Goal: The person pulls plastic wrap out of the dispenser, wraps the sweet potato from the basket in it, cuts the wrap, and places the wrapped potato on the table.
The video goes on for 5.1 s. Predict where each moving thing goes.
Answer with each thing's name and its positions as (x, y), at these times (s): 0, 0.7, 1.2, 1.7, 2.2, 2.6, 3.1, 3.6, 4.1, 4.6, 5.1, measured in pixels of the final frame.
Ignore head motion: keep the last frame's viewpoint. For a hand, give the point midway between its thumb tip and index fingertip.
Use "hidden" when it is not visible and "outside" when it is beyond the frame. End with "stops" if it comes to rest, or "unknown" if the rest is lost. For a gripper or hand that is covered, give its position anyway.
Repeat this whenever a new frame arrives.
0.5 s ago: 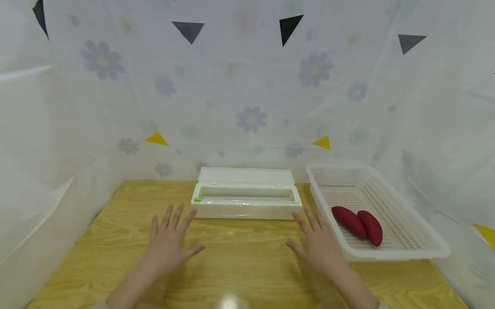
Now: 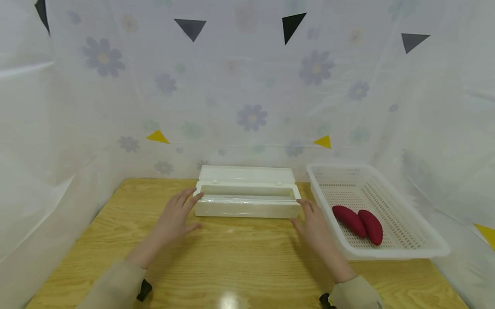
clear plastic wrap sheet: (247, 200) (247, 200) (249, 200) (249, 199) (247, 194) (247, 194) (247, 191) (249, 187) (248, 186) (248, 184) (249, 180)
left hand: (205, 210) (208, 209) (209, 205) (211, 197) (210, 189) (209, 189) (208, 188) (209, 184) (210, 182) (206, 179) (205, 173)
right hand: (297, 210) (293, 210) (295, 210) (289, 208) (287, 205) (289, 206) (293, 194) (295, 183) (295, 179) (297, 175) (298, 172)

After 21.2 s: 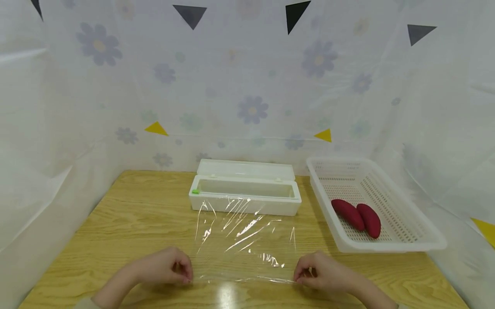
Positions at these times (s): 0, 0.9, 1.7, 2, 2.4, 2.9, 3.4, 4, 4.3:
right hand: (298, 283) (308, 277) (337, 212) (342, 205) (346, 204) (348, 209) (346, 213) (348, 214) (350, 210)

